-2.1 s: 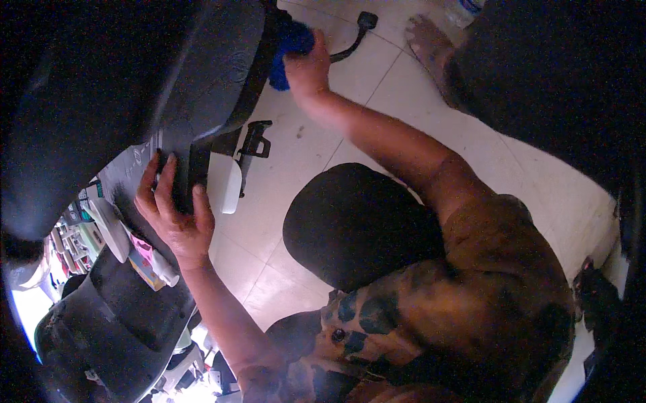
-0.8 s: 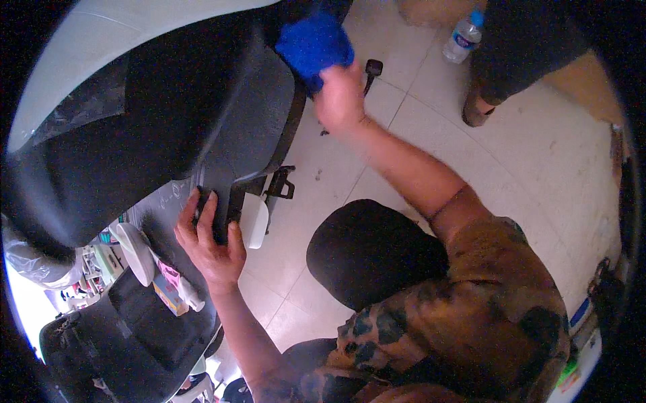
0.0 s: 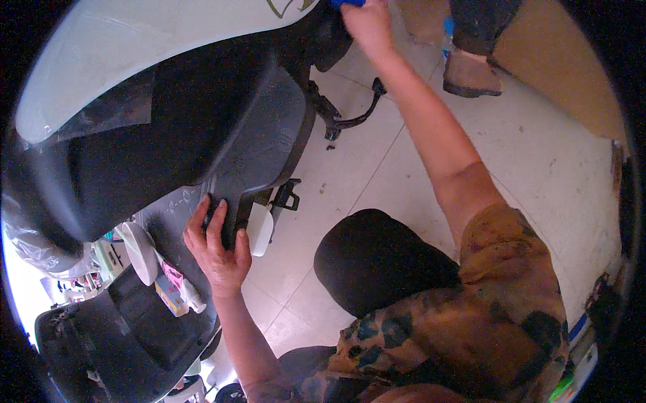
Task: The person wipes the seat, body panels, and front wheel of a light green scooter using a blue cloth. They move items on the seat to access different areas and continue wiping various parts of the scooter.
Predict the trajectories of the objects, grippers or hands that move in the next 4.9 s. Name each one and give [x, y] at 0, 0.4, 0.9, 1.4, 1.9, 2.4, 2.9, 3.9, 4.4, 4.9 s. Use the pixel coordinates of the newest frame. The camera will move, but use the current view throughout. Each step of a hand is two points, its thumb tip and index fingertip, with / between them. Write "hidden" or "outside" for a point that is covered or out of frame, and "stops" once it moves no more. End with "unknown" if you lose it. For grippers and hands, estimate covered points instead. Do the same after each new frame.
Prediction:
blue cloth: [347, 3] [326, 100] [336, 94] [356, 45] [245, 72] outside [325, 29] [318, 4] outside outside
right hand: [345, 11]/outside [319, 114]/[326, 81] [334, 90]/[340, 70] [344, 66]/[362, 33] [251, 161]/[242, 149] outside [321, 47]/[316, 25] [322, 3]/outside outside outside

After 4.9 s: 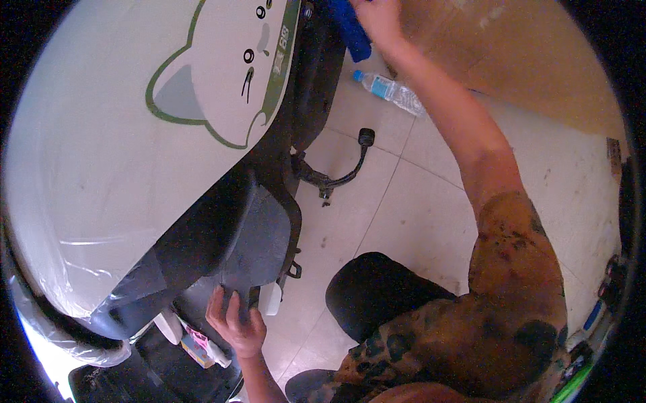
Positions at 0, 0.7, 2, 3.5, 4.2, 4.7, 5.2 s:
blue cloth: [350, 28] [376, 18] [294, 126] [334, 165] [318, 215] [324, 236] [308, 234]
left hand: [249, 305]/[235, 293] [248, 307]/[232, 296] [249, 311]/[226, 301] [247, 311]/[224, 303] [247, 309]/[226, 299] [254, 337]/[245, 325] [295, 372]/[289, 364]
right hand: outside outside [298, 139]/[292, 113] [340, 158]/[344, 147] [315, 209]/[322, 192] [312, 229]/[315, 211] [317, 240]/[308, 230]

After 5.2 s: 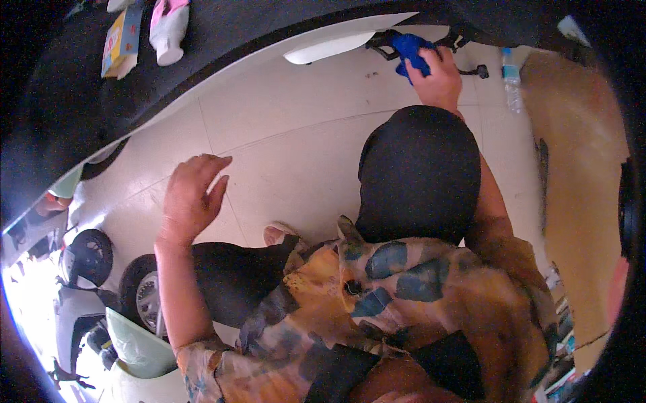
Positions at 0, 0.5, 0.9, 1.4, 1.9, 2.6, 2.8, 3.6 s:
blue cloth: [410, 52] [387, 79] [400, 77] [401, 60] [382, 73] [408, 57] [414, 95] [411, 43]
left hand: [221, 179]/[227, 159] [208, 186]/[212, 166] [205, 185]/[210, 164] [213, 178]/[219, 158] [208, 184]/[211, 165] [204, 183]/[208, 165] [207, 181]/[211, 163] [217, 179]/[221, 159]
right hand: [406, 64]/[417, 50] [400, 54]/[387, 51] [409, 59]/[404, 53] [394, 63]/[407, 56] [395, 58]/[391, 48] [407, 44]/[422, 29] [418, 81]/[423, 69] [406, 52]/[413, 43]

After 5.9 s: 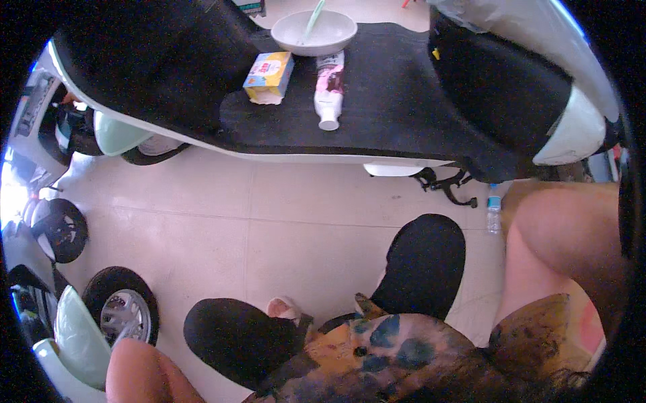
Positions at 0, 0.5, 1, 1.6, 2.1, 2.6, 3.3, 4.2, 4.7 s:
blue cloth: hidden [348, 154] [255, 128] [115, 151] [150, 111] [104, 86] [263, 175] [260, 137] [211, 175]
right hand: [596, 138]/[608, 120] [349, 124]/[358, 109] [263, 150]/[257, 129] [317, 110]/[313, 77] [378, 99]/[384, 87] [378, 98]/[384, 87] [370, 99]/[375, 89] stops

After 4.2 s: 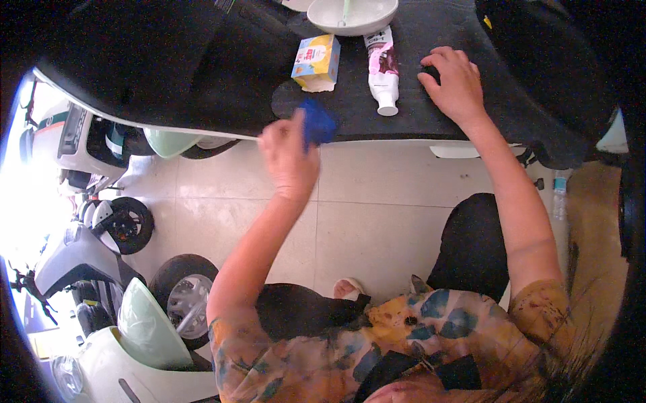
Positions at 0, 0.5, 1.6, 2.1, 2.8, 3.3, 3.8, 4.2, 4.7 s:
blue cloth: [316, 123] [270, 163] [433, 192] [413, 151] [488, 101] [593, 198] [551, 220] stops
dark grey scooter floor mat: [419, 69] [419, 69] [419, 69] [419, 69] [419, 69] [419, 69] [419, 69] [419, 69] [475, 82]
left hand: [311, 148]/[309, 112] [249, 160]/[251, 152] [417, 155]/[427, 152] [364, 176]/[383, 182] [342, 159]/[357, 161] [386, 161]/[389, 158] [520, 153]/[537, 124] [526, 154]/[544, 129] [529, 142]/[545, 128]
right hand: [426, 74]/[430, 63] [425, 72]/[429, 59] [417, 150]/[418, 132] [438, 174]/[439, 171] [486, 131]/[478, 112] [599, 195]/[606, 181] [565, 221]/[573, 210] [564, 220]/[571, 207] [563, 217]/[569, 204]

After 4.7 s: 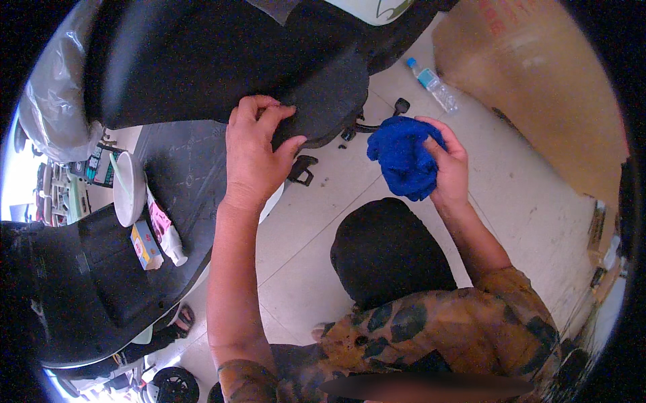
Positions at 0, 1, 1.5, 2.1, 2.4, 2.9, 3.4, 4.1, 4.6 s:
blue cloth: [404, 156] [278, 118] [300, 93] [231, 185] [243, 152] [437, 103] [250, 165] [239, 165] [230, 166]
dark grey scooter floor mat: [197, 176] [181, 173] [159, 171] [144, 160] [151, 161] [199, 168] stops
left hand: [293, 140]/[288, 110] [232, 109]/[227, 107] [221, 105]/[219, 95] [201, 97]/[201, 96] [200, 101]/[198, 100] [290, 146]/[288, 125] [251, 267]/[247, 248] [207, 284]/[177, 269] [208, 281]/[180, 267]
right hand: [422, 139]/[418, 117] [316, 133]/[297, 124] [296, 144]/[280, 133] [213, 242]/[206, 234] [259, 172]/[249, 161] [445, 87]/[441, 70] [272, 184]/[238, 175] [256, 174]/[234, 166] [250, 168]/[233, 161]

